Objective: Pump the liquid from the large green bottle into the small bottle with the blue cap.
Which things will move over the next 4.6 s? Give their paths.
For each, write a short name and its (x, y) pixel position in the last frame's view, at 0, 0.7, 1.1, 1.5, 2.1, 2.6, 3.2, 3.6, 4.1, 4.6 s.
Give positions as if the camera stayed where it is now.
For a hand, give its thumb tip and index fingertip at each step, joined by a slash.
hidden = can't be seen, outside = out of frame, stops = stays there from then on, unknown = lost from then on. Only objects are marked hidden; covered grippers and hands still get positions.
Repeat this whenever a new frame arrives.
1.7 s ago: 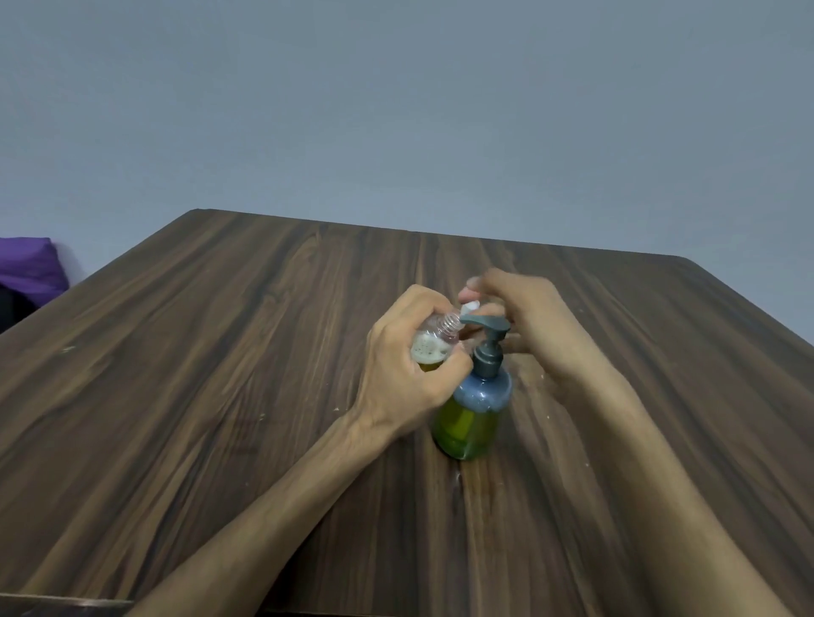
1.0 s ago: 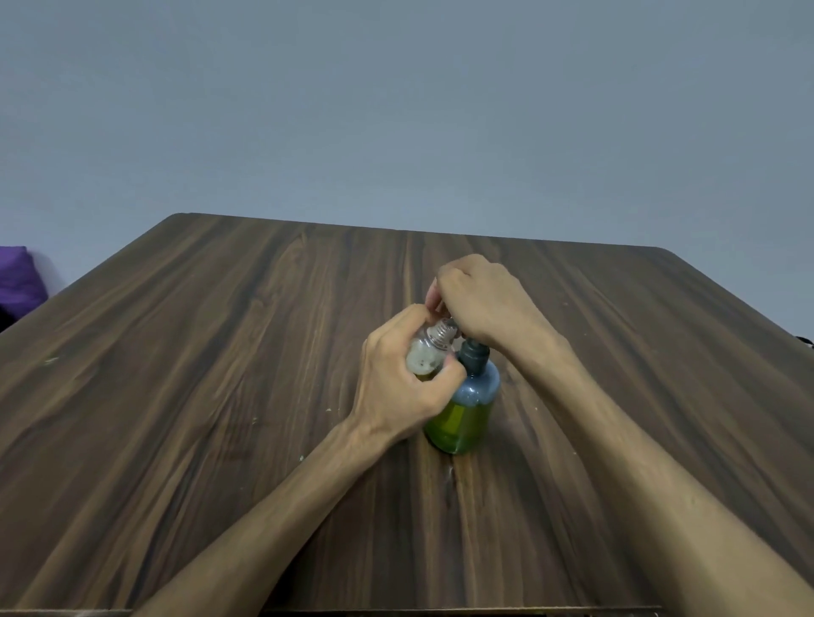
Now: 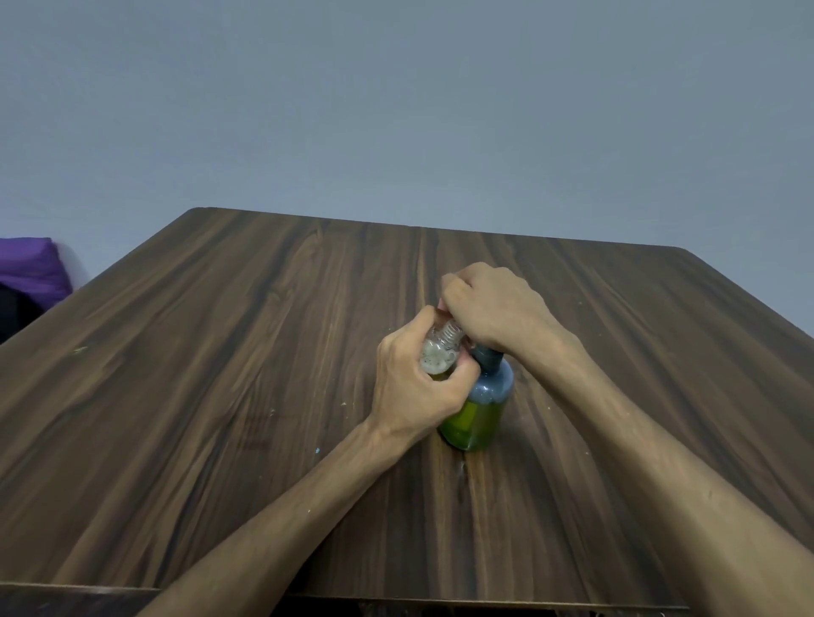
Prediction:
right hand: (451, 279)/(445, 313) (445, 272)/(441, 312) (446, 265)/(444, 308) (443, 271)/(446, 310) (443, 270)/(446, 308) (438, 272)/(445, 312) (445, 266)/(446, 304) (442, 270)/(449, 308) (439, 264)/(450, 301) (436, 264)/(455, 298)

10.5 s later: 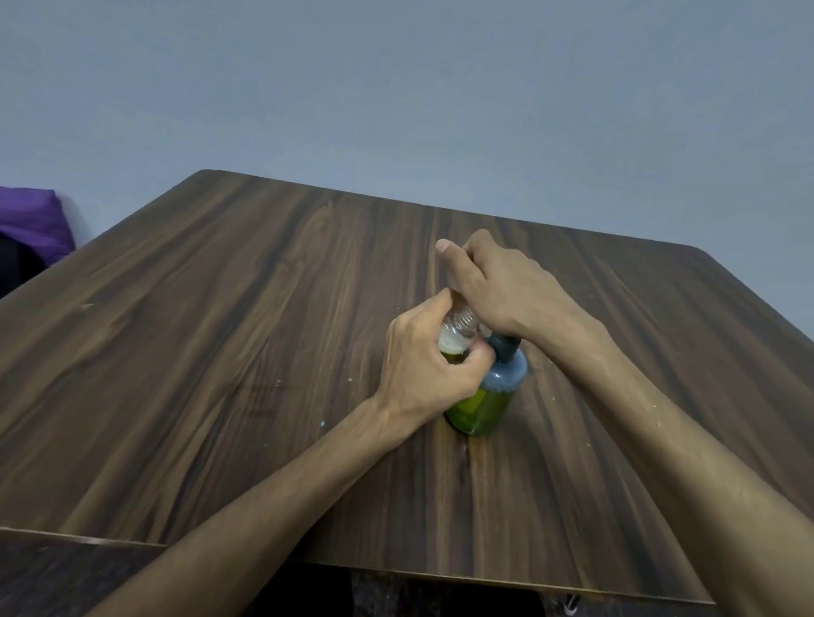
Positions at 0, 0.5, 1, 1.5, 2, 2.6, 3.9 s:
right hand: (442, 239)/(462, 270) (445, 233)/(461, 266) (446, 229)/(462, 261) (448, 228)/(466, 263) (443, 239)/(463, 270) (442, 237)/(463, 271) (492, 280)/(465, 285)

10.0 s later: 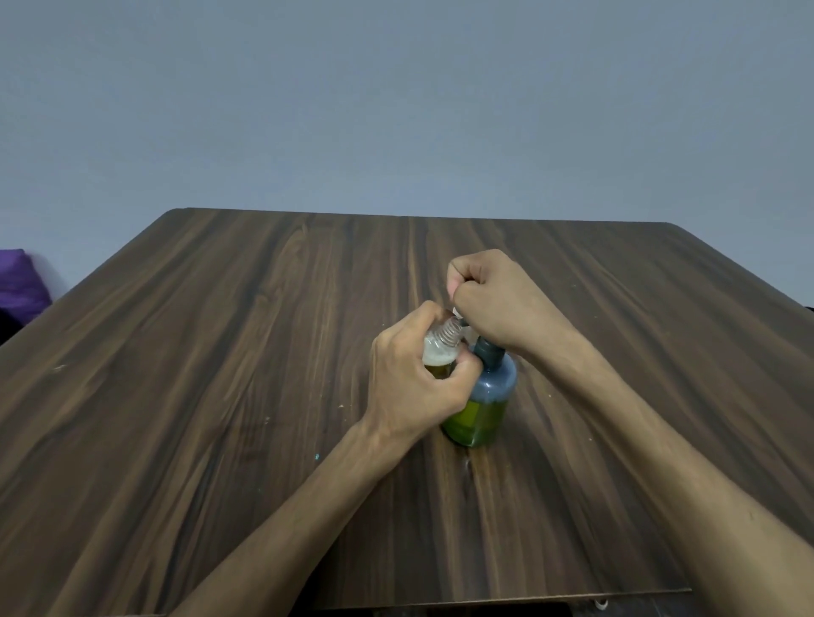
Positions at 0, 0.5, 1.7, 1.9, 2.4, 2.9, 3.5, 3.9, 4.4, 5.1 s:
right hand: (474, 297)/(464, 307) (471, 299)/(464, 311) (475, 292)/(461, 301) (471, 273)/(452, 285) (462, 294)/(453, 310) (466, 281)/(459, 294) (466, 286)/(462, 299) (467, 296)/(465, 307) (470, 280)/(467, 292) (466, 294)/(469, 307)

